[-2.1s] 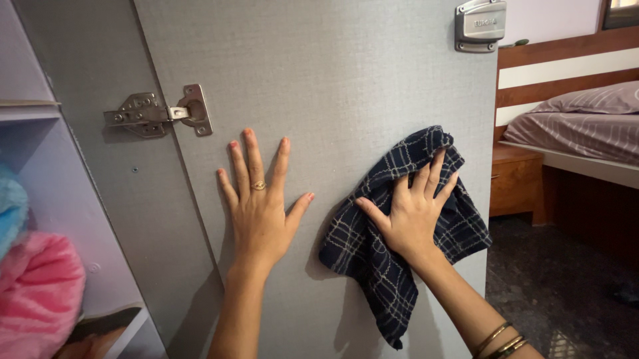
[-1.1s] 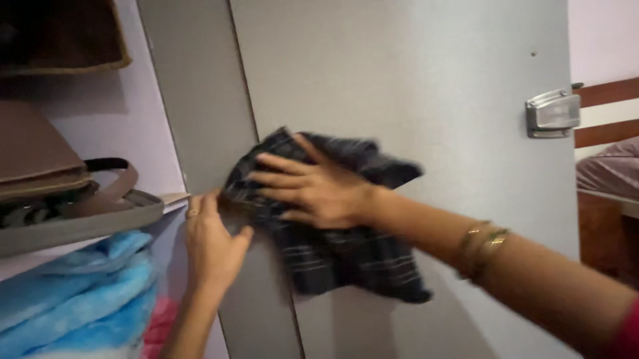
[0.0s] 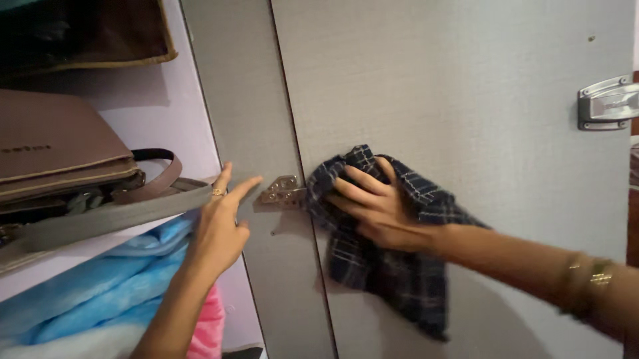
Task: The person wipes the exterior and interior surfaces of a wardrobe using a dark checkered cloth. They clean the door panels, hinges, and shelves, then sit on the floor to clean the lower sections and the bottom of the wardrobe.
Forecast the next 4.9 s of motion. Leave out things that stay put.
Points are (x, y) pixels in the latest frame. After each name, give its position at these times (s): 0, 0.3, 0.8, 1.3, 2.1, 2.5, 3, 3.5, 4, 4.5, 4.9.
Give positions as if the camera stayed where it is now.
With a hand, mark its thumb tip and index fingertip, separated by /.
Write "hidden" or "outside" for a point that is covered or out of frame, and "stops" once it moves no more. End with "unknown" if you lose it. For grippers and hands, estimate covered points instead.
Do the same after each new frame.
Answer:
dark checkered cloth: (384, 231) (358, 250) (346, 252) (286, 283) (348, 314) (335, 188) (460, 143) (506, 158) (558, 233) (560, 221) (572, 263)
left hand: (237, 225)/(258, 178) (239, 225)/(262, 189) (235, 224)/(264, 187) (220, 230)/(241, 182) (238, 246)/(259, 192) (246, 223)/(254, 177) (323, 175)/(313, 151) (449, 160)/(444, 123) (465, 195)/(458, 139) (475, 200)/(460, 138) (452, 203)/(437, 143)
right hand: (370, 226)/(336, 201) (339, 221)/(338, 202) (346, 229)/(323, 203) (268, 256)/(242, 226) (343, 298)/(323, 275) (295, 174)/(291, 134) (458, 109)/(463, 78) (448, 115)/(509, 81) (501, 202)/(558, 163) (502, 200)/(543, 165) (521, 266)/(538, 243)

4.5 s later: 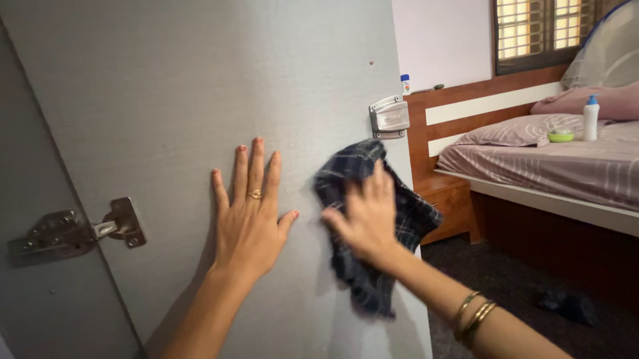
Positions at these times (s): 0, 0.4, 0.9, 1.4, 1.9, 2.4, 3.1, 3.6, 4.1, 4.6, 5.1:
dark checkered cloth: (371, 221) (388, 254) (304, 277) (233, 275) (200, 279) outside outside outside (327, 302) (300, 253) (302, 312)
left hand: (299, 212)/(274, 152) (279, 218)/(253, 158) (162, 291)/(39, 260) (128, 318)/outside (72, 351)/outside outside outside outside (117, 328)/(89, 287) (203, 301)/(173, 263) (232, 281)/(220, 245)
right hand: (326, 207)/(357, 172) (353, 264)/(366, 240) (272, 305)/(245, 286) (175, 295)/(146, 258) (159, 303)/(106, 281) outside outside outside (311, 274)/(321, 244) (255, 236)/(273, 196) (247, 315)/(252, 283)

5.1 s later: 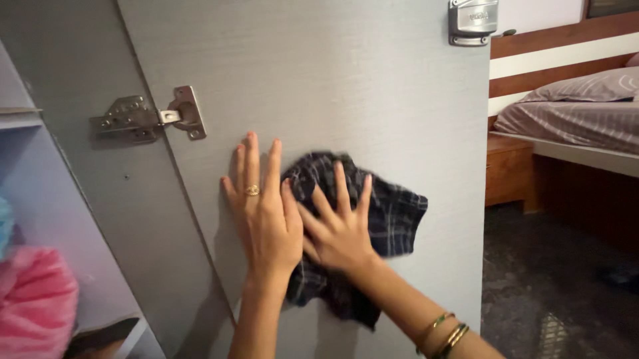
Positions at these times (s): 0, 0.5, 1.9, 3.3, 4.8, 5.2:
dark checkered cloth: (351, 229) (435, 187) (430, 192) (456, 166) (395, 295) (421, 219)
left hand: (287, 181)/(276, 142) (331, 166)/(268, 118) (334, 144)/(254, 122) (362, 221)/(353, 172) (266, 246)/(211, 207) (277, 250)/(219, 212)
right hand: (297, 227)/(302, 196) (397, 150)/(422, 122) (384, 158)/(404, 133) (436, 137)/(459, 103) (370, 305)/(362, 288) (376, 213)/(380, 191)

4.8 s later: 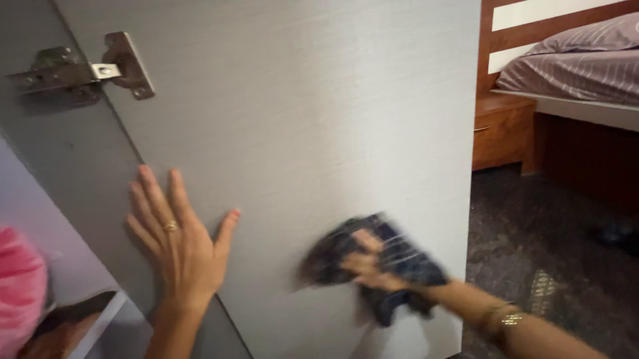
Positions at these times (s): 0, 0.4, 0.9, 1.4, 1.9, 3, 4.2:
dark checkered cloth: (379, 261) (406, 182) (433, 224) (433, 223) (436, 211) (391, 271) (228, 268)
left hand: (236, 216)/(169, 174) (249, 219)/(179, 180) (350, 243)/(303, 193) (351, 242)/(303, 194) (352, 242)/(304, 196) (285, 236)/(282, 232) (94, 286)/(110, 287)
right hand: (354, 271)/(346, 255) (358, 178)/(362, 153) (400, 226)/(406, 205) (397, 225)/(404, 205) (403, 223)/(412, 190) (362, 284)/(353, 268) (194, 270)/(162, 244)

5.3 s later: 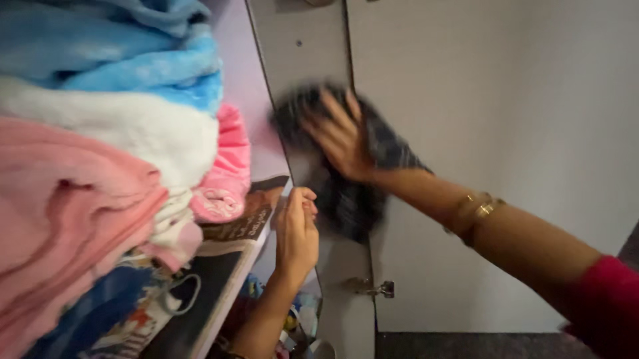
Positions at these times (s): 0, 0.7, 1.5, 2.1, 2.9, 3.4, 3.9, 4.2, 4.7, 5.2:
dark checkered cloth: (344, 155) (517, 158) (391, 281) (372, 292) (383, 299) (341, 269) (401, 270) (428, 195) (509, 201) (422, 187)
left hand: (306, 199)/(312, 197) (400, 177)/(394, 160) (298, 258)/(301, 223) (331, 330)/(336, 310) outside/(312, 334) (312, 313)/(316, 302) (329, 286)/(323, 287) (344, 235)/(345, 237) (385, 242)/(376, 235) (440, 214)/(428, 195)
right hand: (330, 157)/(311, 132) (514, 159)/(527, 132) (357, 279)/(340, 249) (333, 282)/(321, 276) (370, 303)/(359, 282) (331, 292)/(325, 266) (384, 266)/(373, 235) (383, 204)/(385, 173) (498, 198)/(503, 174) (404, 193)/(402, 166)

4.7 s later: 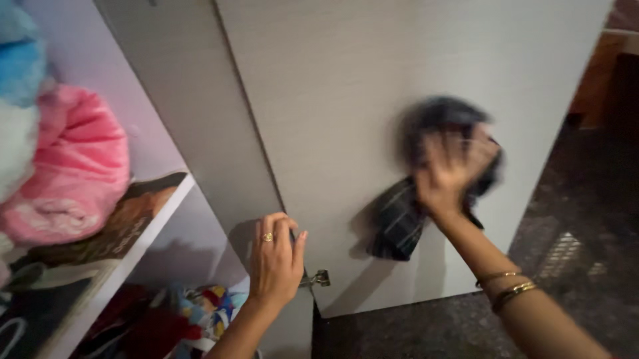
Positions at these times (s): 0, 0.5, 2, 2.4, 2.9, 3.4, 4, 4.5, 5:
dark checkered cloth: (434, 175) (344, 169) (479, 236) (515, 181) (478, 185) (478, 203) (407, 324) (376, 271) (372, 303)
left hand: (304, 234)/(294, 228) (356, 198)/(341, 178) (387, 233)/(429, 202) (393, 247)/(422, 199) (368, 250)/(366, 198) (318, 255)/(293, 204) (338, 278)/(339, 223) (350, 260)/(338, 271) (333, 249)/(357, 264)
right hand: (424, 172)/(427, 147) (327, 177)/(320, 148) (460, 218)/(491, 207) (488, 162)/(522, 145) (428, 196)/(444, 177) (442, 195)/(457, 168) (420, 296)/(407, 280) (416, 259)/(391, 251) (402, 290)/(398, 294)

